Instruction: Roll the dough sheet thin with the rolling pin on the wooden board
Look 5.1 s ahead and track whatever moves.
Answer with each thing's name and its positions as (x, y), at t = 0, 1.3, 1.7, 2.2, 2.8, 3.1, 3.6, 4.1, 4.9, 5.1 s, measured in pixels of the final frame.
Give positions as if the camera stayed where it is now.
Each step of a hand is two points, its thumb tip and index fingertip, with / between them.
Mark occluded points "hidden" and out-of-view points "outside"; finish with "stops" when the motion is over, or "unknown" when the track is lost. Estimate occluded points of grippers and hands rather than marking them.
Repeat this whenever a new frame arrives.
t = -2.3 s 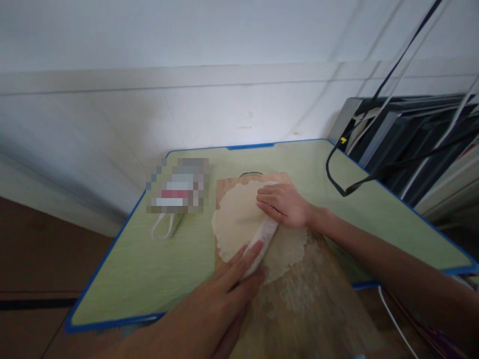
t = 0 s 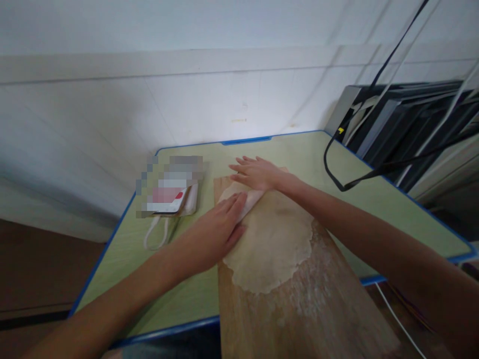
wooden rolling pin: (244, 205) (238, 205) (255, 221) (237, 206) (250, 216) (233, 199) (244, 213) (236, 199) (244, 214) (239, 206)
left hand: (243, 224)/(248, 198) (238, 217)/(241, 197) (253, 250)/(265, 217) (236, 213)/(238, 199) (243, 230)/(252, 210) (230, 201)/(230, 200) (248, 226)/(243, 205) (234, 201)/(229, 198) (243, 225)/(240, 201) (240, 216)/(237, 202)
right hand: (232, 179)/(228, 170) (236, 173)/(236, 172) (266, 196)/(256, 187) (241, 176)/(238, 176) (263, 196)/(255, 188) (243, 173)/(239, 172) (257, 200)/(251, 188) (241, 174)/(242, 176) (256, 203)/(245, 190) (247, 188)/(241, 182)

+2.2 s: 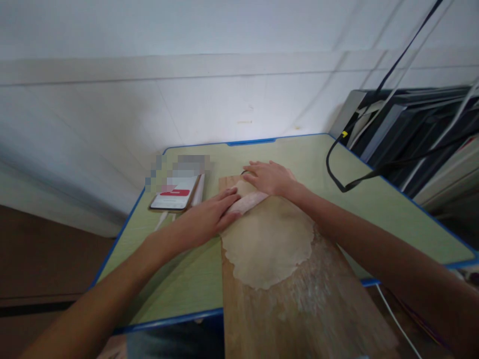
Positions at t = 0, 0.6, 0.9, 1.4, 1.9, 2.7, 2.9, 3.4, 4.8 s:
wooden rolling pin: (242, 204) (254, 215) (238, 197) (248, 211) (240, 198) (248, 213) (243, 205) (242, 204) (236, 203)
left hand: (241, 211)/(242, 198) (247, 228)/(256, 209) (235, 199)/(234, 198) (252, 225)/(247, 204) (239, 200)/(233, 197) (247, 223)/(244, 200) (244, 214)/(242, 201) (243, 213)/(246, 199) (240, 209)/(243, 194)
right hand: (246, 176)/(243, 176) (268, 196)/(259, 188) (248, 173)/(244, 172) (261, 199)/(255, 188) (246, 174)/(246, 176) (261, 202)/(250, 189) (252, 188)/(245, 182) (247, 182)/(241, 179) (237, 179)/(231, 178)

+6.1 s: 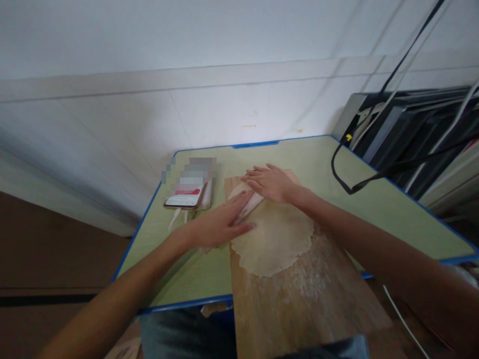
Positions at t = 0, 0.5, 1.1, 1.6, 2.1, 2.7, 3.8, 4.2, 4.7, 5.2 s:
wooden rolling pin: (248, 206) (250, 208) (255, 211) (240, 198) (257, 209) (247, 204) (257, 213) (246, 204) (246, 204) (248, 207)
left hand: (253, 224)/(257, 191) (249, 226)/(257, 196) (253, 227)/(269, 204) (242, 206)/(245, 190) (257, 230)/(269, 206) (248, 217)/(252, 196) (259, 233)/(265, 206) (248, 212)/(248, 196) stops
right hand: (247, 183)/(241, 178) (254, 183)/(245, 175) (257, 190)/(248, 182) (236, 175)/(231, 168) (261, 192)/(251, 182) (248, 182)/(242, 180) (264, 201)/(256, 188) (252, 183)/(247, 180) (251, 185)/(246, 183) (256, 188)/(249, 185)

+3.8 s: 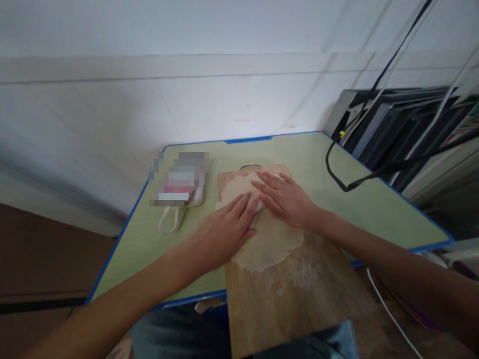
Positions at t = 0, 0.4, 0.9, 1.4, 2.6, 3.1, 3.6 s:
wooden rolling pin: (251, 208) (239, 199) (239, 200) (242, 202) (242, 203) (246, 204) (239, 198)
left hand: (253, 228)/(259, 201) (242, 208)/(242, 192) (239, 210)/(240, 191) (242, 211)/(243, 193) (241, 216)/(248, 194) (243, 219)/(252, 195) (236, 212)/(247, 186)
right hand: (258, 197)/(250, 183) (246, 178)/(240, 175) (244, 180)/(239, 178) (250, 184)/(243, 181) (248, 182)/(242, 179) (251, 186)/(243, 178) (236, 176)/(231, 172)

